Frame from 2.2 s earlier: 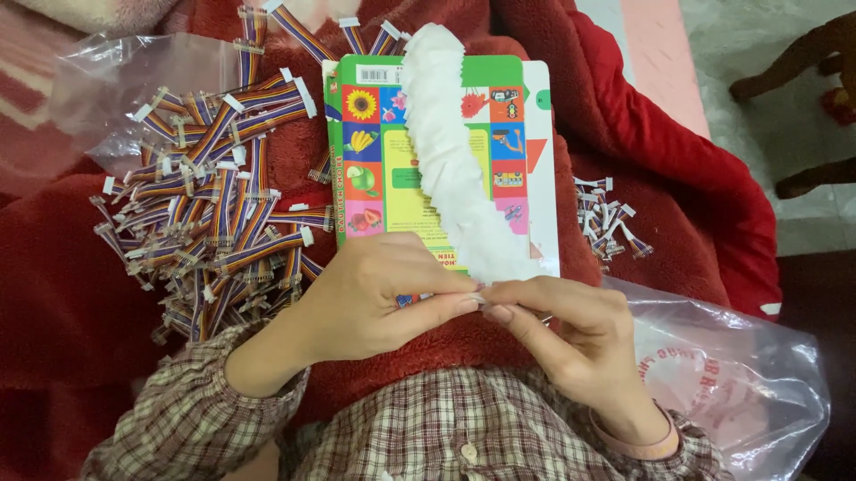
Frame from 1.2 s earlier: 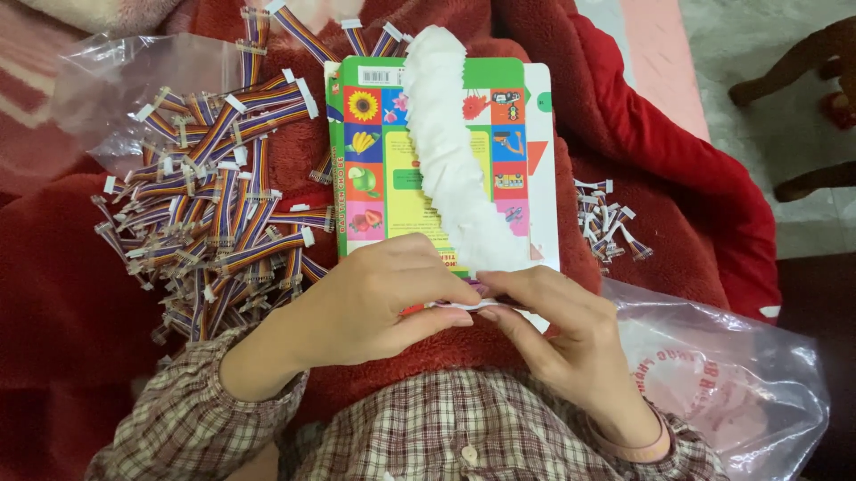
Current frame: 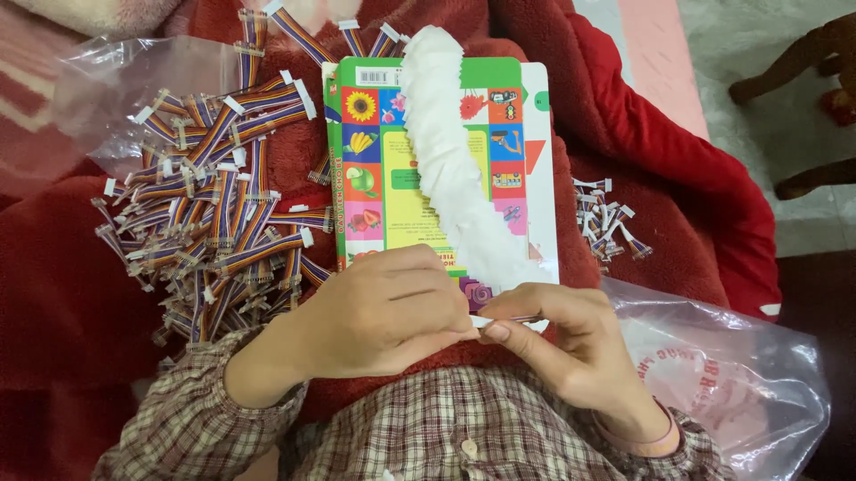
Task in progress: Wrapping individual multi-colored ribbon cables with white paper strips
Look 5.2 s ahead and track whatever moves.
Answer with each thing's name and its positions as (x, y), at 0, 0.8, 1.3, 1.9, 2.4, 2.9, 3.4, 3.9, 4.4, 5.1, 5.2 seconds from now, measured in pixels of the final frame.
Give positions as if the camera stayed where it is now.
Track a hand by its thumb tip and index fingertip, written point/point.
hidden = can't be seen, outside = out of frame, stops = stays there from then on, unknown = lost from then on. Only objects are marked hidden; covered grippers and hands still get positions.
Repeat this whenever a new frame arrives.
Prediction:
multi-colored ribbon cable: (265, 251) (274, 248) (314, 228) (446, 281) (449, 276) (468, 329) (462, 293) (473, 333) (586, 216) (576, 226) (575, 225)
left hand: (467, 331)/(459, 324) (280, 255)/(279, 233) (350, 246)/(336, 160) (458, 301)/(478, 283) (452, 259)/(451, 267) (460, 332)/(465, 322) (454, 268)/(470, 295) (466, 331)/(477, 324) (453, 255)/(465, 248) (468, 249)/(476, 247) (470, 251)/(477, 249)
right hand: (493, 333)/(487, 325) (600, 230)/(617, 199) (539, 229)/(534, 206) (463, 286)/(440, 306) (459, 289)/(440, 324) (476, 332)/(449, 372) (467, 296)/(453, 310) (477, 339)/(462, 360) (593, 219)/(574, 221) (581, 226)/(565, 227) (581, 225)/(565, 226)

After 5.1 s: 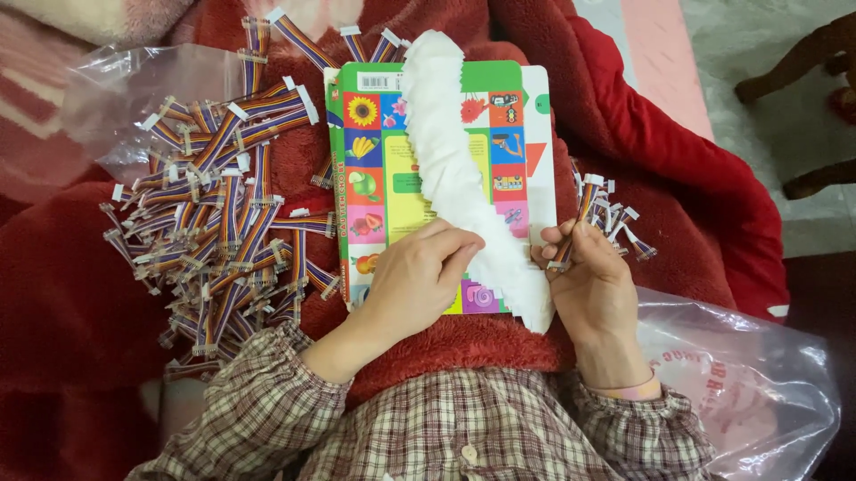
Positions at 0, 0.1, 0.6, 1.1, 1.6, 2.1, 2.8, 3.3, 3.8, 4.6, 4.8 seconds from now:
left hand: (470, 247)/(478, 245) (471, 250)/(479, 247) (480, 263)/(486, 270) (471, 248)/(480, 251) (463, 259)/(469, 250) (491, 265)/(488, 263) (483, 259)/(482, 220) (497, 275)/(484, 245) (497, 272)/(486, 248) (488, 267)/(495, 259) (489, 266)/(499, 247)
right hand: (584, 223)/(568, 225) (583, 222)/(567, 224) (584, 222)/(567, 224) (580, 223)/(567, 224) (578, 224)/(565, 225) (581, 226)/(566, 227) (588, 227)/(572, 227) (577, 232)/(558, 233) (575, 233)/(556, 236) stops

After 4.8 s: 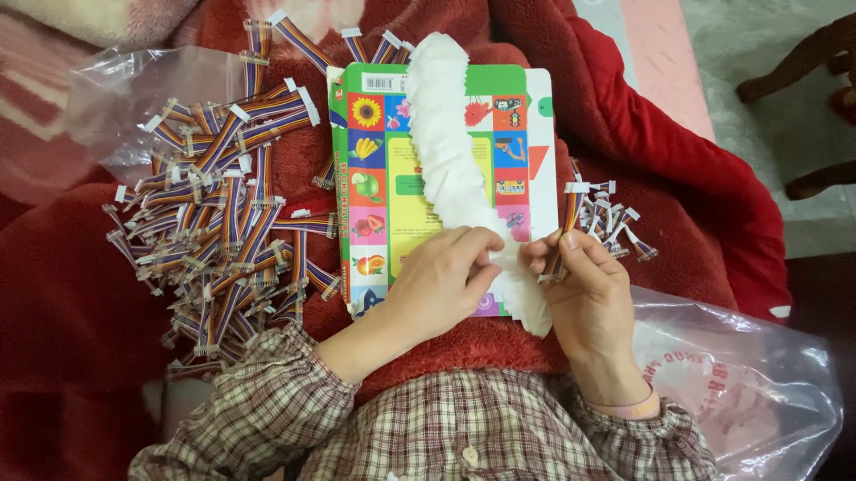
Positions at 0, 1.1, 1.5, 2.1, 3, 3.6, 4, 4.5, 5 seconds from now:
multi-colored ribbon cable: (564, 232) (544, 247) (522, 241) (511, 252) (484, 344) (478, 325) (500, 306) (515, 284) (502, 270)
white paper strip: (506, 265) (490, 264) (491, 264) (499, 273) (541, 252) (511, 231) (505, 234) (457, 264) (468, 292)
left hand: (490, 268)/(500, 249) (490, 268)/(483, 212) (502, 277)/(500, 193) (502, 290)/(508, 179) (481, 369)/(493, 342) (474, 334)/(486, 309) (492, 321)/(496, 288) (470, 282)/(471, 187) (471, 299)/(467, 300)
right hand: (570, 235)/(552, 238) (556, 250)/(539, 259) (528, 251)/(510, 247) (513, 276)/(499, 253) (500, 355)/(491, 355) (487, 346)/(476, 350) (506, 319)/(494, 328) (519, 290)/(509, 302) (507, 276)/(491, 276)

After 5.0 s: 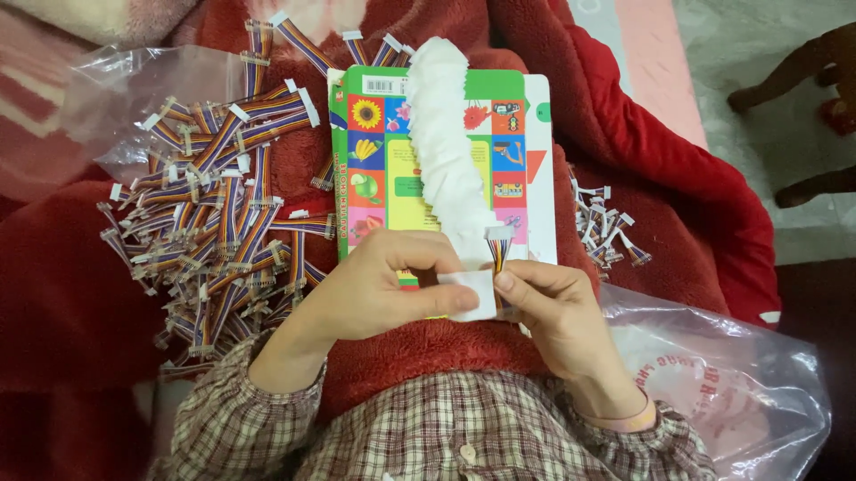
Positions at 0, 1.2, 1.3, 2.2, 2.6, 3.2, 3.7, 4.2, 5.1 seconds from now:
multi-colored ribbon cable: (500, 273) (481, 262) (478, 262) (459, 289) (471, 294) (467, 299) (458, 295) (461, 298) (468, 299)
white paper strip: (468, 294) (471, 268) (470, 268) (459, 282) (467, 296) (470, 299) (458, 294) (461, 298) (465, 298)
left hand: (472, 302)/(468, 302) (474, 264)/(466, 280) (473, 268)/(468, 272) (450, 307)/(452, 309) (460, 299)/(465, 302) (454, 297)/(452, 300) (453, 309)/(455, 297) (445, 305)/(451, 302) (458, 297)/(453, 297)
right hand: (506, 279)/(489, 279) (492, 286)/(484, 266) (493, 286)/(489, 276) (480, 313)/(475, 302) (476, 306)/(476, 252) (480, 326)/(478, 302) (477, 295)/(472, 293) (471, 298)/(464, 291) (473, 301)/(470, 293)

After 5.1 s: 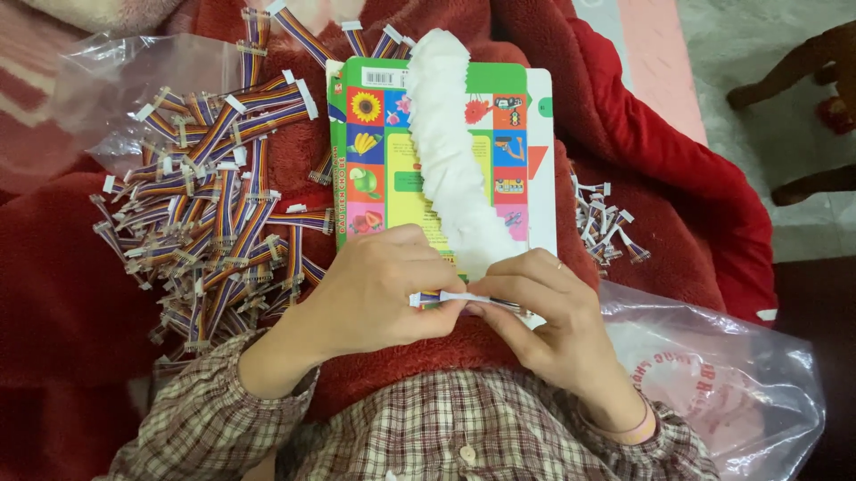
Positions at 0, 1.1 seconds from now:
multi-colored ribbon cable: (468, 298) (491, 294)
white paper strip: (465, 297) (483, 290)
left hand: (458, 296)/(453, 296) (474, 302)/(490, 260)
right hand: (473, 300)/(471, 292) (498, 309)/(511, 295)

